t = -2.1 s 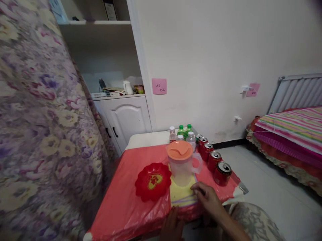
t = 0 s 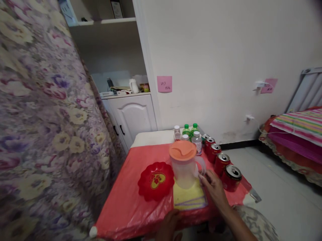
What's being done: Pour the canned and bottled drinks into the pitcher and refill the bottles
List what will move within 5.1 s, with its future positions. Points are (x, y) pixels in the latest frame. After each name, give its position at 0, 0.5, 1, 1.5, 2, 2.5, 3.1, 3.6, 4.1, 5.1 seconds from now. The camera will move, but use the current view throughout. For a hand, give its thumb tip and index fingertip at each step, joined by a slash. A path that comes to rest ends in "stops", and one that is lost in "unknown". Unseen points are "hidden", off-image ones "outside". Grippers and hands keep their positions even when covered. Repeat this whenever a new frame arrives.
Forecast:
right hand: (200, 175)/(200, 179) (200, 175)/(199, 178) (200, 175)/(200, 179) (198, 175)/(197, 177) (192, 176)/(196, 171) (190, 173)/(196, 173) stops

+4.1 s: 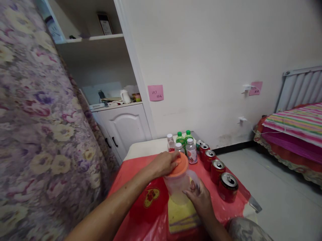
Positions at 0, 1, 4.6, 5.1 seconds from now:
orange pitcher lid: (176, 164) (175, 164) (144, 203) (143, 202)
left hand: (176, 163)/(180, 159) (174, 163)/(174, 157) (150, 195)/(148, 196) (145, 206)/(150, 203)
right hand: (186, 188)/(192, 187) (184, 188)/(191, 186) (192, 192)/(195, 184) (195, 191)/(193, 187)

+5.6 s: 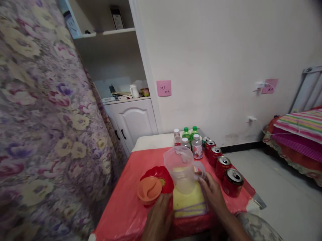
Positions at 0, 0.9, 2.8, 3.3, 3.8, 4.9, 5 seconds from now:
right hand: (200, 178)/(197, 176) (201, 170)/(197, 168) (213, 191)/(210, 183) (202, 175)/(201, 167) (199, 182)/(199, 182) (194, 195)/(188, 185) (195, 194)/(189, 184)

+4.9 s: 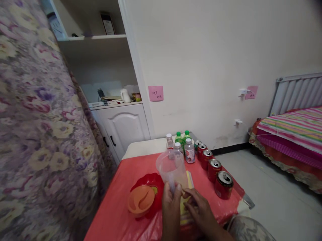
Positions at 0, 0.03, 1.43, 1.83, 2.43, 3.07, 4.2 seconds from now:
left hand: (180, 184)/(178, 188) (179, 184)/(177, 189) (168, 186)/(165, 185) (166, 186)/(164, 185) (165, 185)/(163, 184) (163, 190)/(157, 181) (159, 201)/(157, 186)
right hand: (188, 202)/(182, 192) (188, 201)/(183, 191) (192, 196)/(191, 182) (193, 196)/(190, 183) (192, 198)/(189, 184) (195, 200)/(191, 187) (201, 200)/(197, 195)

